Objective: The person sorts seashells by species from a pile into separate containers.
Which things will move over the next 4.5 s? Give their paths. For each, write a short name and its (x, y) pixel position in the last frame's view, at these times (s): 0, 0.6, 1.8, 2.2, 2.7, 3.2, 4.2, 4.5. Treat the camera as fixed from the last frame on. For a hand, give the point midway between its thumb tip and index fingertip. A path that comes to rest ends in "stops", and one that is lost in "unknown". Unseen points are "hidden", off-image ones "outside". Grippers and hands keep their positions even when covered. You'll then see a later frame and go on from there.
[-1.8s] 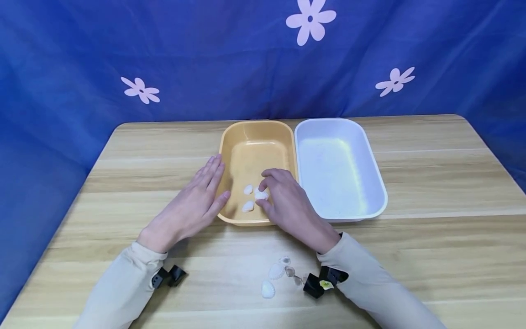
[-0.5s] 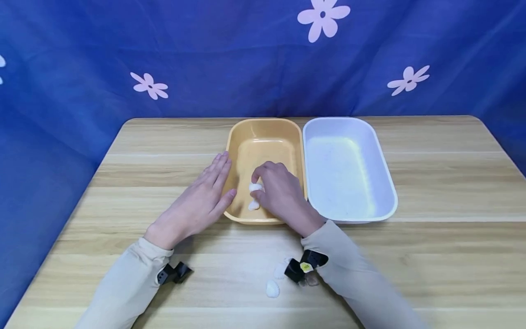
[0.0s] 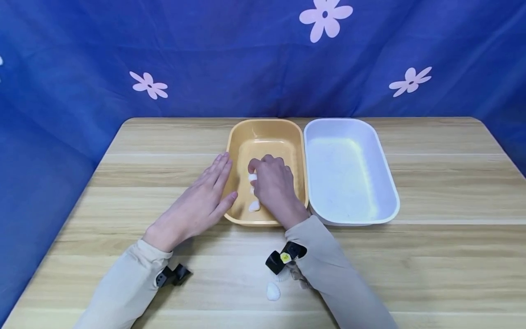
right hand: (237, 178) (247, 180) (258, 254) (255, 286) (260, 301) (260, 295) (262, 302) (262, 293)

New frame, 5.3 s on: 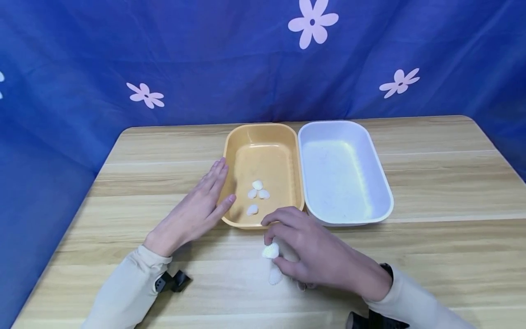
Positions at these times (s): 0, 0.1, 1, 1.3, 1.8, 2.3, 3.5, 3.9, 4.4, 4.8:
white oval seashell: (270, 251) (273, 243) (282, 184) (280, 177) (270, 178) (272, 185) hidden hidden (277, 190) (277, 190)
right hand: (257, 254) (259, 244) (270, 186) (267, 179) (258, 180) (260, 185) (250, 219) (257, 221) (260, 227) (259, 247)

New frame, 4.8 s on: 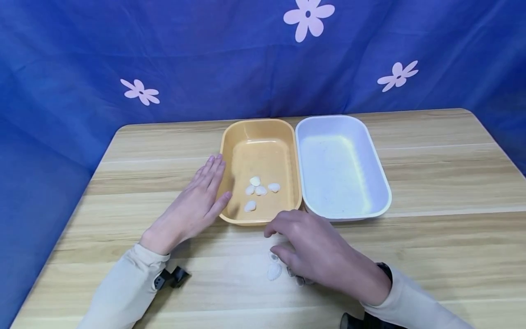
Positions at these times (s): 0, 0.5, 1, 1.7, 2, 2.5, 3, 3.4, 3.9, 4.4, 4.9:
large white ribbed seashell: (275, 271) (275, 271) (275, 271) (266, 277) (264, 275) (266, 271) (266, 279) (265, 280) (265, 280) (257, 273) (265, 221)
right hand: (255, 244) (255, 261) (261, 267) (250, 278) (249, 273) (250, 277) (251, 284) (249, 286) (250, 288) (244, 278) (252, 225)

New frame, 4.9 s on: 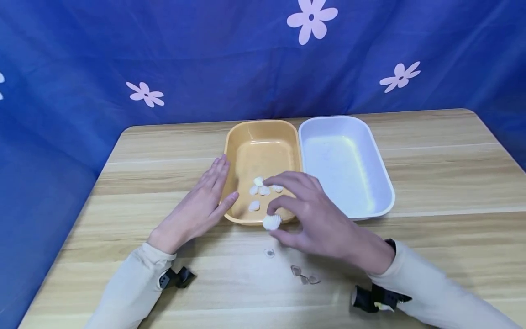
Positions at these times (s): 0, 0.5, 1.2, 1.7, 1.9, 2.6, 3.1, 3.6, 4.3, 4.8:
large white ribbed seashell: (271, 222) (281, 193) (283, 177) stops
right hand: (258, 225) (267, 196) (269, 181) (266, 180) (266, 180) (266, 179) (277, 197) (287, 218) (269, 247) (259, 257)

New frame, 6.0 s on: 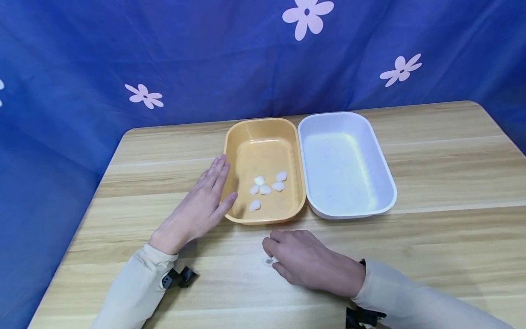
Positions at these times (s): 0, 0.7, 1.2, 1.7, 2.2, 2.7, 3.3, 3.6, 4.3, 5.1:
small white seashell with gray spot: (269, 261) (271, 263) (275, 262) (278, 262) (280, 260) (281, 261) (281, 264) (283, 263) (286, 266) (330, 187)
right hand: (259, 265) (261, 265) (266, 266) (263, 268) (264, 265) (265, 266) (268, 262) (268, 269) (269, 270) (313, 189)

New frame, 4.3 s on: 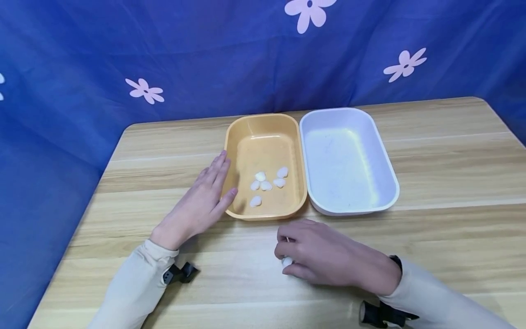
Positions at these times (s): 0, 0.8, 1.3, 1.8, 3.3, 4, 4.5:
small white seashell with gray spot: (287, 262) (332, 183) (339, 178) (340, 186) (343, 190) stops
right hand: (269, 266) (315, 185) (323, 179) (325, 188) (312, 261) (299, 276) (302, 278)

